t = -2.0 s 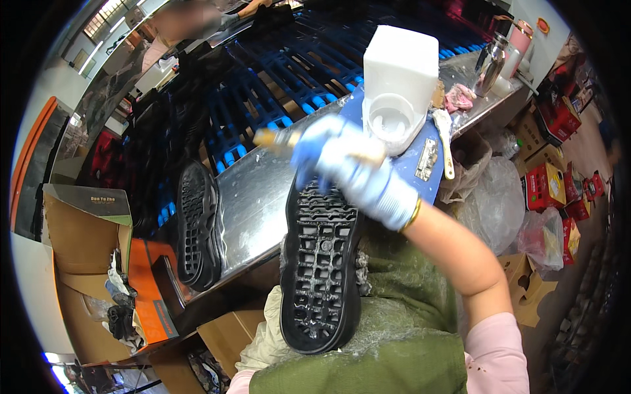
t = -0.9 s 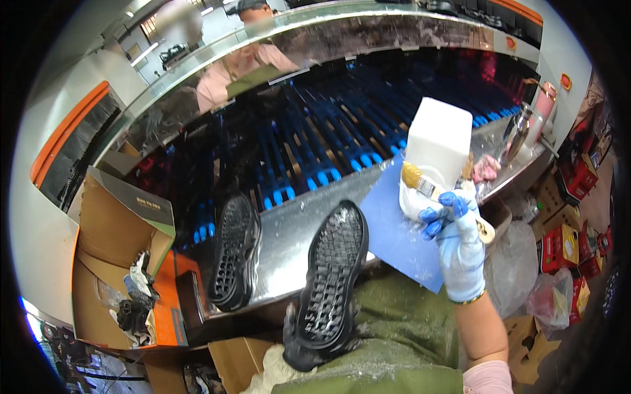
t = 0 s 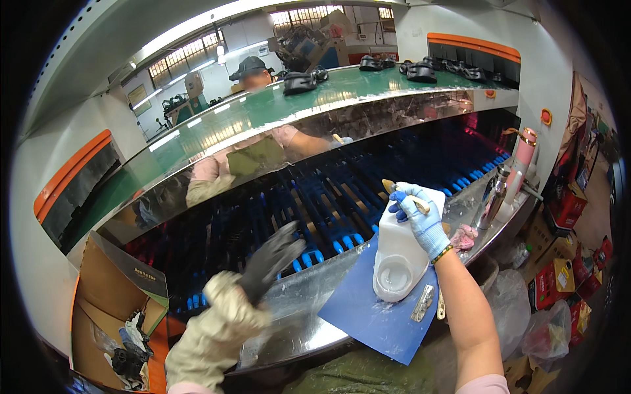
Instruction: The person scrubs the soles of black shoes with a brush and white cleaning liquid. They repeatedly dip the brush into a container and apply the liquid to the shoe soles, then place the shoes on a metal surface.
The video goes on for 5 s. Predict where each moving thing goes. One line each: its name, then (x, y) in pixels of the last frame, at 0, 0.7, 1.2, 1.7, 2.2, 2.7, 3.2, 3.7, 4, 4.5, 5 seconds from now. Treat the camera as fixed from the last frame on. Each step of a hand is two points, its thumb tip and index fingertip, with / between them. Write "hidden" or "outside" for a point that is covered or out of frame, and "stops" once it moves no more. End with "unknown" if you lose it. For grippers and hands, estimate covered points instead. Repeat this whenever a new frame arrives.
wooden-handled brush: (406, 196) (409, 270) (405, 306) (320, 393) (325, 329) (340, 339) (362, 348) (401, 307) (350, 380) (406, 277) (392, 322)
black shoe sole: hidden (316, 366) (316, 350) (320, 353) (320, 359) (315, 357) (327, 341) (326, 341) (333, 336) (326, 340) (333, 354)
left hand: (284, 247)/(283, 226) (281, 378)/(297, 369) (285, 361)/(323, 366) (295, 377)/(322, 371) (284, 372)/(323, 372) (297, 364)/(310, 361) (302, 359)/(333, 358) (297, 355)/(336, 352) (318, 365)/(340, 359) (297, 353)/(329, 348) (319, 357)/(349, 354)
right hand: (397, 195)/(393, 194) (400, 268)/(398, 268) (414, 290)/(403, 291) (311, 391)/(313, 391) (313, 328)/(315, 331) (325, 348)/(324, 347) (361, 344)/(355, 343) (410, 294)/(400, 296) (348, 378)/(345, 377) (391, 277)/(393, 276) (394, 308)/(388, 307)

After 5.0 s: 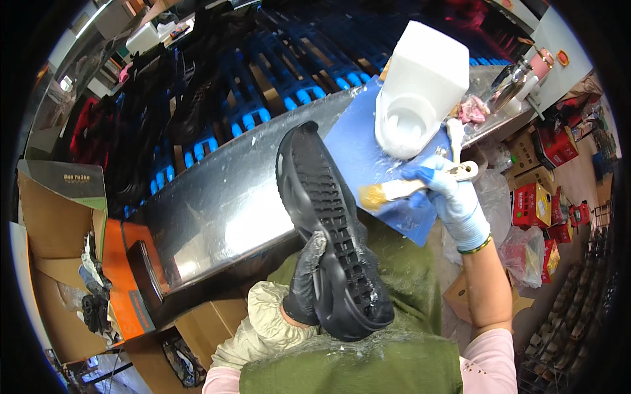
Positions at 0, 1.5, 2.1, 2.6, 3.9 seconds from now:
wooden-handled brush: (419, 184) (366, 169) (399, 238) (393, 256) (268, 212)
black shoe sole: (332, 231) (325, 226) (315, 217) (283, 196) (313, 239)
left hand: (318, 237)/(359, 230) (300, 236)/(342, 227) (295, 225)/(327, 212) (272, 227)/(309, 200) (262, 267)/(311, 252)
right hand: (424, 163)/(411, 163) (362, 174)/(358, 172) (391, 231)/(387, 231) (384, 244)/(383, 246) (283, 251)/(271, 242)

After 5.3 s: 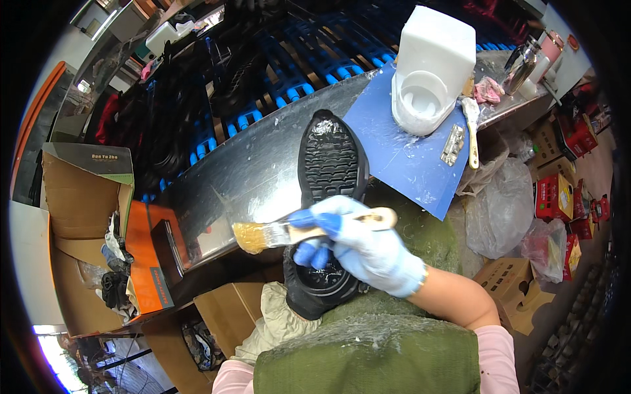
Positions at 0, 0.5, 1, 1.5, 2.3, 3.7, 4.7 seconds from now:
wooden-handled brush: (315, 228) (324, 156) (413, 123) (452, 20) (434, 10) (342, 118) (347, 187)
black shoe sole: (328, 205) (329, 197) (306, 209) outside hidden hidden hidden
black shoe sole: hidden (232, 75) (232, 75) (232, 75) (238, 67) (325, 198) (325, 204)
left hand: (311, 221)/(298, 240) (315, 239)/(343, 222) (279, 237)/(314, 221) outside (247, 83)/(240, 91) (297, 228)/(342, 218) (292, 232)/(335, 222)
right hand: (326, 217)/(299, 217) (371, 147)/(318, 135) (453, 121)/(411, 101) (432, 8)/(422, 5) (438, 3)/outside (333, 116)/(332, 123) (325, 192)/(324, 191)

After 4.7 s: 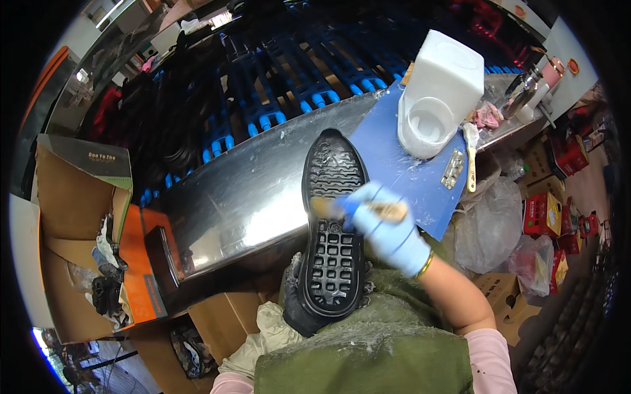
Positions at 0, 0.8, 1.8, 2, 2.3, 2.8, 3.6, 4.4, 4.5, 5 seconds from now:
wooden-handled brush: (359, 209) (409, 181) (363, 264) (369, 263) (398, 209) (456, 125) (411, 216) (348, 166) (366, 126) (409, 226)
black shoe sole: (333, 223) (336, 211) (332, 207) (335, 202) (335, 194) (343, 200) (359, 236) (330, 240) (327, 237) (350, 205)
left hand: (297, 247)/(339, 240) (311, 234)/(352, 233) (327, 241)/(345, 233) (332, 246)/(344, 228) (291, 228)/(323, 214) (325, 204)/(357, 199) (347, 237)/(379, 229) (321, 236)/(359, 233) (320, 235)/(360, 232) (332, 207)/(369, 202)
right hand: (338, 213)/(336, 211) (421, 168)/(406, 171) (351, 250)/(353, 252) (360, 262)/(360, 263) (382, 233)/(380, 227) (446, 119)/(447, 122) (398, 210)/(395, 211) (350, 160)/(347, 153) (359, 138)/(357, 131) (403, 221)/(396, 222)

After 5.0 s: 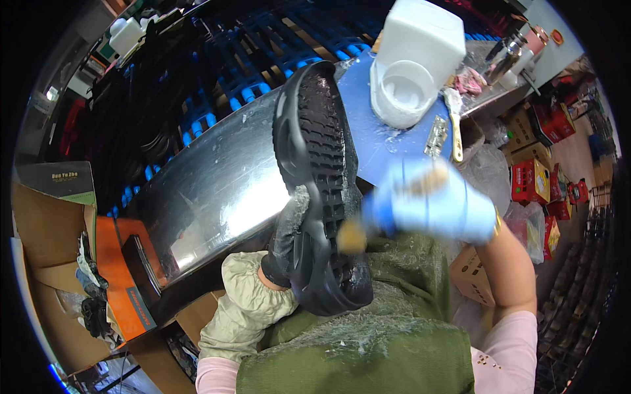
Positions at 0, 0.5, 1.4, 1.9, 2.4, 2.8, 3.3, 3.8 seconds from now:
wooden-handled brush: (392, 207) (390, 224) (427, 197) (224, 167) (312, 191) (394, 204) (349, 220) (355, 238)
black shoe sole: (321, 189) (295, 184) (287, 175) (338, 216) (322, 223) (310, 219) (330, 223) (338, 232)
left hand: (301, 193)/(344, 183) (275, 196)/(319, 181) (280, 222)/(325, 190) (310, 233)/(352, 224) (289, 274)/(309, 257) (291, 265)/(309, 245) (328, 242)/(346, 216) (322, 266)/(334, 223)
right hand: (385, 202)/(377, 204) (391, 205)/(390, 200) (422, 195)/(414, 192) (234, 193)/(220, 187) (311, 210)/(292, 201) (452, 259)/(380, 214) (333, 270)/(331, 261) (346, 285)/(343, 281)

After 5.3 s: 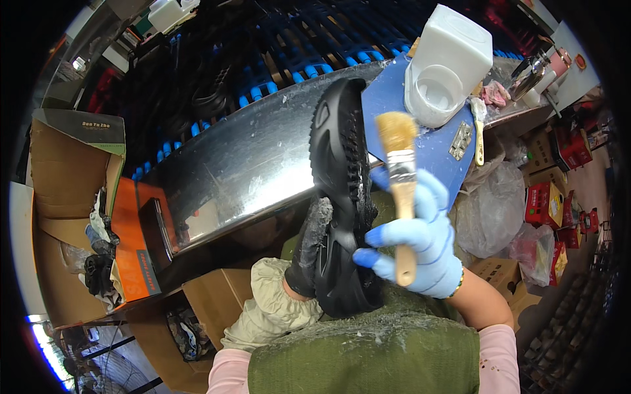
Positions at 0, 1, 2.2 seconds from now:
wooden-handled brush: (402, 195) (402, 196) (457, 191)
black shoe sole: (344, 197) (278, 164) (291, 191)
left hand: (348, 219)/(355, 187) (324, 210)/(297, 181) (263, 201)/(310, 174)
right hand: (365, 250)/(377, 236) (376, 223)/(369, 215) (415, 212)/(431, 206)

